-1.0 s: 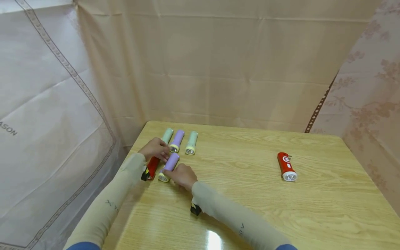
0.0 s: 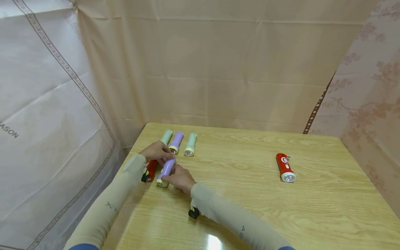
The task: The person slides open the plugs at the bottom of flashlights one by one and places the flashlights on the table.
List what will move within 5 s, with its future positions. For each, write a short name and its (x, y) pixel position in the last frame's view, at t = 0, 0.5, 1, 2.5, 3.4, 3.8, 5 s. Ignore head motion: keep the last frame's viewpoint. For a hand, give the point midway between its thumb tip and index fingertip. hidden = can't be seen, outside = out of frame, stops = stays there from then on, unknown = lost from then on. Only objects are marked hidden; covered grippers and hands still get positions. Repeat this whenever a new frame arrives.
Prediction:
purple flashlight with yellow rim: (166, 172) (165, 170) (166, 167) (183, 167) (196, 170) (203, 173) (216, 178)
left hand: (174, 158) (172, 156) (171, 152) (184, 152) (197, 155) (204, 156) (216, 162)
right hand: (165, 176) (165, 179) (166, 175) (184, 175) (198, 179) (206, 182) (218, 187)

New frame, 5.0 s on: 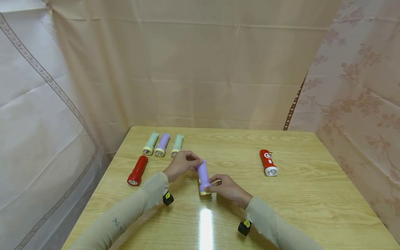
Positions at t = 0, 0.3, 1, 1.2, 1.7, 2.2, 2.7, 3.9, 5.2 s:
purple flashlight with yellow rim: (204, 177) (204, 177) (207, 178) (207, 178) (209, 181) (210, 183) (210, 186) stops
left hand: (203, 161) (203, 161) (207, 163) (207, 163) (211, 166) (212, 173) (211, 176) stops

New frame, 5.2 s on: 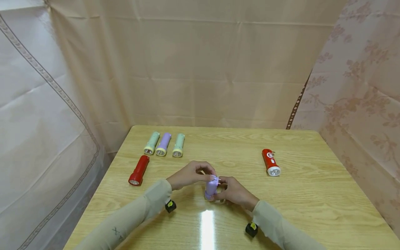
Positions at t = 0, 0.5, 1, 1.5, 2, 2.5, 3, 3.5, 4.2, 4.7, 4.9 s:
purple flashlight with yellow rim: (211, 188) (211, 188) (211, 188) (211, 187) (211, 187) (209, 183) (207, 180) (207, 180) (209, 177) (214, 174) (217, 173)
left hand: (216, 177) (216, 178) (216, 178) (214, 181) (214, 180) (211, 170) (207, 165) (206, 164) (209, 162) (213, 159) (216, 157)
right hand: (210, 190) (210, 190) (210, 190) (210, 191) (210, 191) (210, 190) (209, 190) (209, 190) (211, 188) (217, 184) (220, 182)

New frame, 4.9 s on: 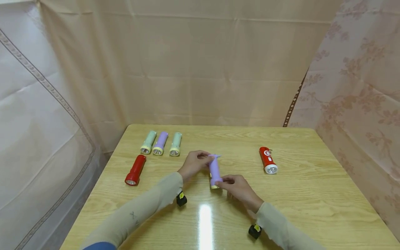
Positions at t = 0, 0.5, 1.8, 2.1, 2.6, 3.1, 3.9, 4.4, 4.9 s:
purple flashlight with yellow rim: (214, 172) (223, 168) (240, 162) (242, 163) (246, 162) (249, 161) stops
left hand: (213, 156) (222, 153) (240, 150) (241, 150) (245, 150) (249, 149) stops
right hand: (217, 181) (227, 177) (244, 173) (246, 172) (249, 171) (251, 169) (252, 167) stops

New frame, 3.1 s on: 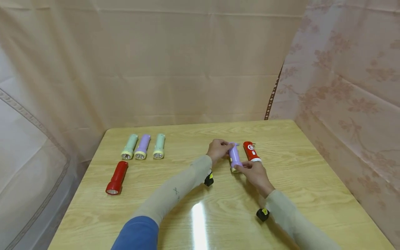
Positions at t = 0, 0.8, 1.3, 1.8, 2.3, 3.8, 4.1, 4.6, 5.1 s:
left hand: (233, 145) (234, 144) (233, 144) (234, 145) (235, 146) (221, 153) (216, 157) (204, 166) (195, 173)
right hand: (237, 165) (238, 162) (238, 161) (238, 161) (239, 160) (230, 162) (224, 164) (216, 171) (209, 179)

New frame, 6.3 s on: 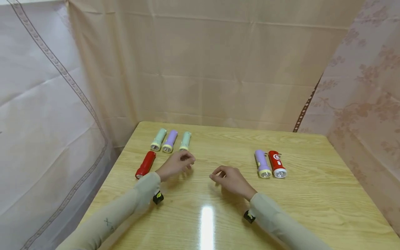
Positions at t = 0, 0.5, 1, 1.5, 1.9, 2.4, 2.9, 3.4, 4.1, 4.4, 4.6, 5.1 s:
left hand: (195, 159) (177, 148) (162, 144) (149, 144) (147, 145) (148, 149) (150, 152) (152, 152) (149, 152) stops
right hand: (212, 176) (203, 176) (193, 176) (181, 175) (169, 174) (159, 174) (148, 173) stops

